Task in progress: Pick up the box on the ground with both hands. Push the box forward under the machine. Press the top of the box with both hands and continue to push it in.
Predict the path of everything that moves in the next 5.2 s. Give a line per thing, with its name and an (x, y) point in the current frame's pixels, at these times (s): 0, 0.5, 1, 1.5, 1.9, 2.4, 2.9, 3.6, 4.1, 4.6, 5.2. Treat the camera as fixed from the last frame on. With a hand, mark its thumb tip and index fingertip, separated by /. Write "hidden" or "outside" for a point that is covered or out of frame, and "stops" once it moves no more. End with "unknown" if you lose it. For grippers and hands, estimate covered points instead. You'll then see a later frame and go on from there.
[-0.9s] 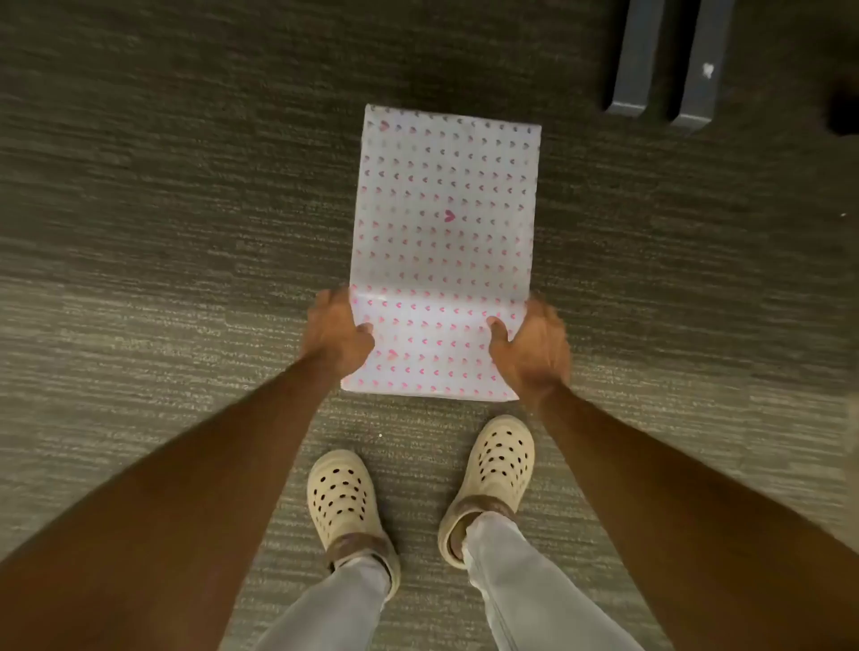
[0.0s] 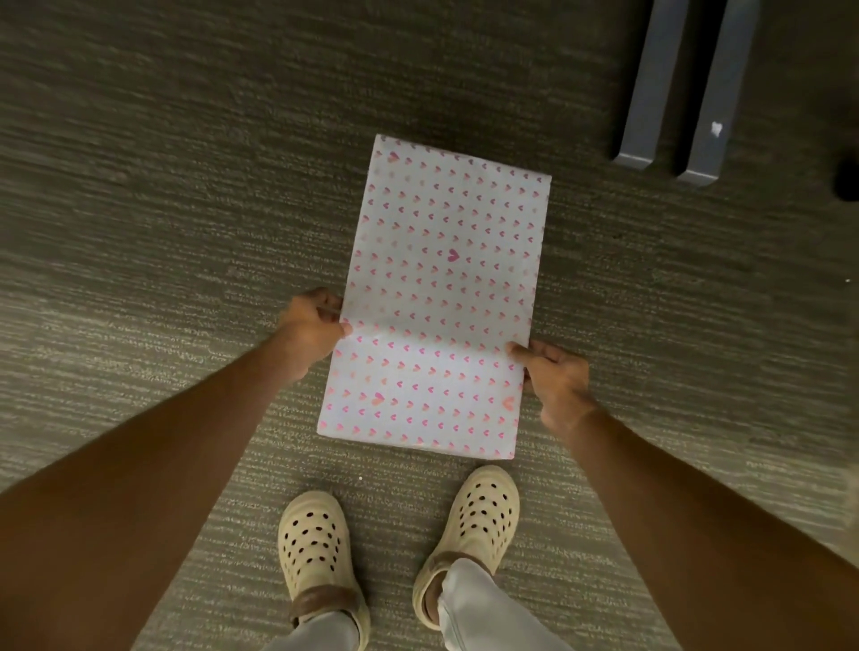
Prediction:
white box with pink heart pattern: (439, 295) (449, 258) (466, 122) (485, 30) (491, 11) (488, 23) stops
left hand: (352, 326)/(348, 311) (354, 275)/(354, 257) (366, 127)/(370, 113) (397, 33)/(403, 23) (406, 7)/(412, 1) (408, 18)/(410, 17) outside outside outside (436, 29)/outside (410, 27)/(412, 26)
right hand: (505, 349)/(510, 344) (526, 305)/(529, 303) (551, 172)/(549, 177) (558, 57)/(574, 68) (558, 40)/(576, 50) (553, 49)/(566, 53) outside outside outside (536, 37)/outside (545, 54)/(572, 57)

